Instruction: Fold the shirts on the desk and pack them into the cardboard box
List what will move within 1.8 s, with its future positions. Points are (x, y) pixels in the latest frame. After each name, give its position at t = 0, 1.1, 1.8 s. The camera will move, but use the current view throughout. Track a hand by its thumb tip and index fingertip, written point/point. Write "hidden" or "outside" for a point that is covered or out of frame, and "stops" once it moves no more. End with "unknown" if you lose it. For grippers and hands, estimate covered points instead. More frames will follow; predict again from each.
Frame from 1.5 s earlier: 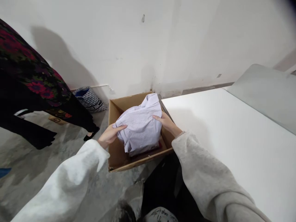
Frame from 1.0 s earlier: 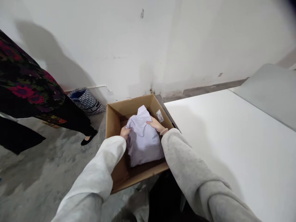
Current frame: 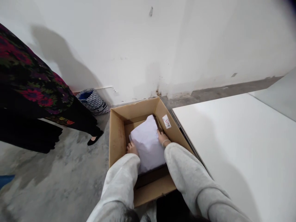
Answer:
lavender checked shirt: (148, 145) (146, 143) (164, 158)
left hand: (138, 144)/(136, 140) (146, 148)/(144, 144) (227, 165)/(225, 161)
right hand: (159, 136)/(156, 129) (155, 155)/(152, 148) (240, 171)/(231, 159)

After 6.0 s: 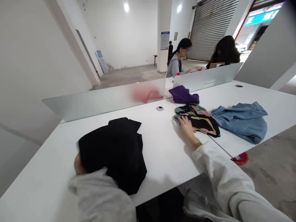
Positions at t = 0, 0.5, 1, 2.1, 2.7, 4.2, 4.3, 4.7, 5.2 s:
black gold-buttoned cardigan: hidden (129, 153) (126, 143) (110, 109) (139, 153) (153, 165) (153, 164) (151, 163) (149, 152)
black, green and pink patterned garment: (200, 120) (183, 126) (183, 126) (183, 126) (183, 126) (210, 109) (208, 110) (207, 115) (207, 115)
right hand: (181, 124)/(178, 118) (135, 137)/(132, 127) (148, 130)/(144, 124) (165, 88)/(159, 85) (147, 126)/(144, 119) (185, 112)/(180, 108) (181, 112)/(176, 107) (160, 134)/(155, 133) unknown

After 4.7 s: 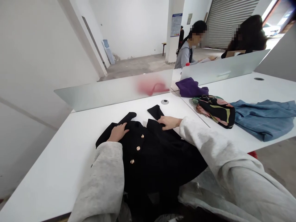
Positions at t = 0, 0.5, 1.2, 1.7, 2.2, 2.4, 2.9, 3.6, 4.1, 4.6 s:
black gold-buttoned cardigan: (152, 154) (150, 144) (152, 140) (149, 129) (148, 129) (146, 133) (147, 142) (147, 139) (144, 140) (142, 142)
left hand: (128, 128)/(127, 124) (108, 143)/(109, 143) (133, 137)/(131, 132) (110, 155)/(110, 147) unknown

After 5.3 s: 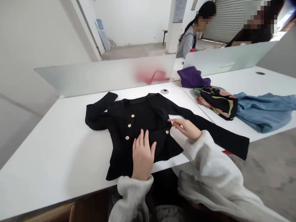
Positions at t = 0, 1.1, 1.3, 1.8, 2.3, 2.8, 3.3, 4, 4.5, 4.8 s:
black gold-buttoned cardigan: (141, 131) (137, 134) (137, 134) (133, 137) (137, 131) (138, 132) (138, 133) (140, 133) (141, 136) (139, 135)
left hand: (154, 143)/(149, 133) (141, 168)/(135, 152) (138, 174)/(135, 156) (125, 178)/(134, 160) (138, 163)/(138, 161) (140, 157)/(142, 160) (137, 159)/(138, 159) (167, 162)/(171, 153) (118, 164)/(112, 156) (114, 163)/(113, 165)
right hand: (173, 128)/(166, 123) (142, 130)/(134, 129) (136, 117)/(132, 116) (126, 103)/(126, 101) (139, 103)/(138, 103) (141, 101)/(140, 101) (133, 105)/(134, 103) (151, 86)/(147, 88) (145, 101)/(140, 103) (130, 106)/(129, 105)

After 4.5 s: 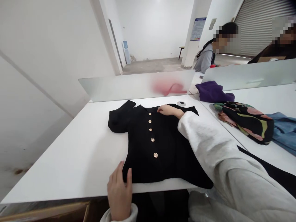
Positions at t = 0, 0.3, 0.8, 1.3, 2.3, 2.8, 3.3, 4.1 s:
left hand: (133, 170)/(129, 161) (130, 169)/(128, 170) (132, 177)/(127, 166) (153, 181)/(153, 170) (155, 199)/(158, 197) (145, 189)/(146, 168) (129, 181)/(138, 164) (132, 181)/(142, 169)
right hand: (162, 111)/(157, 112) (147, 113)/(146, 112) (150, 112)/(151, 112) (181, 104)/(183, 100) (158, 114)/(156, 114) (196, 180)/(185, 161) (208, 165)/(202, 161) (206, 174)/(195, 162)

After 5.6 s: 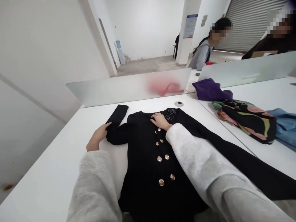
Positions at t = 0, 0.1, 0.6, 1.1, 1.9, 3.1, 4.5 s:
black gold-buttoned cardigan: (157, 158) (157, 159) (158, 160) (157, 159) (158, 156) (157, 152) (161, 151)
left hand: (105, 130)/(111, 123) (110, 126)/(113, 120) (109, 127)/(105, 131) unknown
right hand: (151, 120)/(151, 118) (151, 120)/(152, 119) (153, 120)/(152, 121) (150, 120)/(151, 119) (152, 120)/(149, 119) (156, 115)/(156, 116) (207, 199)/(198, 178)

